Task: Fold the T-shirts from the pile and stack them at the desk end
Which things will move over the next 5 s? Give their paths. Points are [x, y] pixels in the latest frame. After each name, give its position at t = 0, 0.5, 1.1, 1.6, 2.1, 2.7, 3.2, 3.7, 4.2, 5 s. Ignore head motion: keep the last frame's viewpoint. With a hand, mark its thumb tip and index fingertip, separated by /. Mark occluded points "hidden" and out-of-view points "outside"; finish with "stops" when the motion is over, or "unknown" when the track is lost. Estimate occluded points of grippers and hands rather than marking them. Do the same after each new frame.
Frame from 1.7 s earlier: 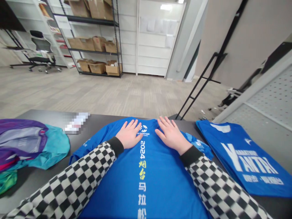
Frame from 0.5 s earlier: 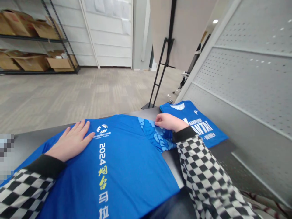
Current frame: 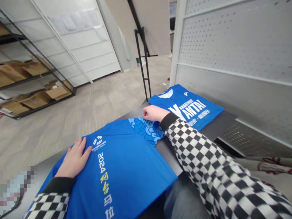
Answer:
blue T-shirt with vertical 2024 lettering and a patterned sleeve: [103, 178] [109, 175] [114, 170] [111, 173] [112, 174] [113, 173] [113, 173] [111, 175] stops
left hand: [90, 147]/[85, 138] [15, 208]/[25, 195] outside [34, 211]/outside [12, 207]/[20, 203] [46, 200]/[49, 191] [64, 197]/[54, 186] outside outside outside
right hand: [142, 120]/[144, 117] [140, 114]/[145, 116] [137, 109]/[145, 115] [141, 114]/[145, 116] stops

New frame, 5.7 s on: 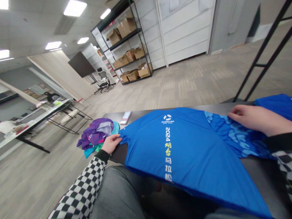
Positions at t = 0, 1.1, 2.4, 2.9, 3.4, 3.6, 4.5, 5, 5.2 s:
left hand: [122, 139]/[121, 137] [124, 143]/[127, 138] [163, 121]/[159, 113] [171, 114]/[169, 107] [200, 120]/[196, 110] [200, 120]/[196, 109] [207, 122]/[202, 111] [204, 114]/[204, 105] [181, 124]/[186, 115]
right hand: [228, 114]/[231, 115] [229, 114]/[231, 115] [198, 124]/[196, 114] [210, 118]/[207, 110] [223, 117]/[222, 119] [226, 117]/[225, 118] [215, 119]/[216, 120] [211, 117]/[215, 116] [211, 117]/[215, 116]

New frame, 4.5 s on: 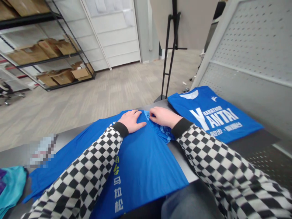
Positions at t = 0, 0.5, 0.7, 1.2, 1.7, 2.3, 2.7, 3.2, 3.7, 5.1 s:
blue T-shirt with vertical 2024 lettering and a patterned sleeve: [121, 161] [121, 162] [119, 160] [122, 154] [116, 165] [114, 168] [115, 169] [114, 170] [115, 172] [118, 169]
left hand: [146, 122]/[142, 112] [142, 115]/[141, 106] [123, 134]/[126, 122] outside/[40, 217] [51, 193]/[49, 201] [55, 202]/[55, 201] [48, 212]/[58, 201] outside/[58, 203] outside/[67, 205] outside/[58, 203]
right hand: [150, 117]/[151, 117] [148, 116]/[151, 114] [148, 116]/[150, 114] [151, 114]/[152, 111] [172, 157]/[169, 150] [158, 159]/[159, 154] [160, 157]/[160, 154] [161, 158]/[161, 155] [168, 157]/[165, 154] [173, 144]/[173, 143]

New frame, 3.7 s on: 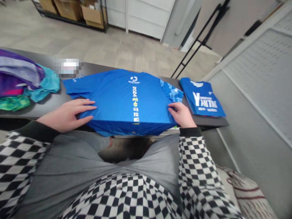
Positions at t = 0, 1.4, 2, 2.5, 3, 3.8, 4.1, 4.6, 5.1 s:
blue T-shirt with vertical 2024 lettering and a patterned sleeve: [136, 102] [135, 103] [135, 103] [135, 104] [135, 103] [135, 104] [139, 105] [135, 106] [121, 110]
left hand: [92, 117]/[96, 109] [86, 112]/[88, 106] [96, 125]/[102, 110] [87, 123]/[99, 104] [88, 124]/[98, 106] [84, 124]/[97, 105] [84, 125]/[98, 106] [85, 127]/[101, 110] [84, 127]/[101, 111]
right hand: [170, 109]/[168, 107] [174, 105]/[174, 106] [165, 119]/[164, 114] [169, 124]/[167, 113] [173, 129]/[169, 114] [182, 94]/[179, 93] [179, 90]/[182, 89] [157, 65]/[157, 62] [106, 79]/[110, 78]

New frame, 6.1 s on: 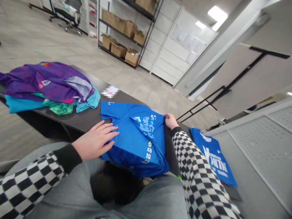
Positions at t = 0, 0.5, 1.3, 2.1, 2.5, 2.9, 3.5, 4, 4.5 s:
left hand: [114, 143]/[121, 137] [164, 191]/[162, 179] [171, 180]/[165, 185] [155, 182]/[150, 185] [154, 175]/[154, 180] [150, 169]/[145, 178] [146, 175]/[145, 181] [137, 178]/[136, 181] [141, 177]/[140, 173]
right hand: [167, 120]/[164, 117] [165, 118]/[163, 117] [165, 117]/[162, 117] stops

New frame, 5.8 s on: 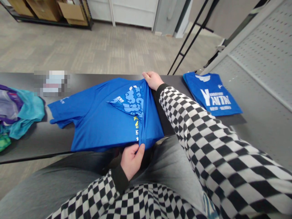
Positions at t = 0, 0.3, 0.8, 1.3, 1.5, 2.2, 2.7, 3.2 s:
left hand: [144, 144]/[137, 157] [144, 145]/[143, 155] [143, 144]/[137, 156] [130, 105]/[129, 107] [125, 98]/[123, 94] [121, 98]/[120, 96] [134, 107]/[139, 99] [122, 123]/[128, 124]
right hand: [140, 72]/[146, 81] [139, 71]/[145, 80] [142, 69]/[145, 78] [146, 67]/[146, 76] [148, 76]/[146, 78] [145, 80]/[144, 83] [142, 80]/[142, 81] [141, 80]/[141, 81]

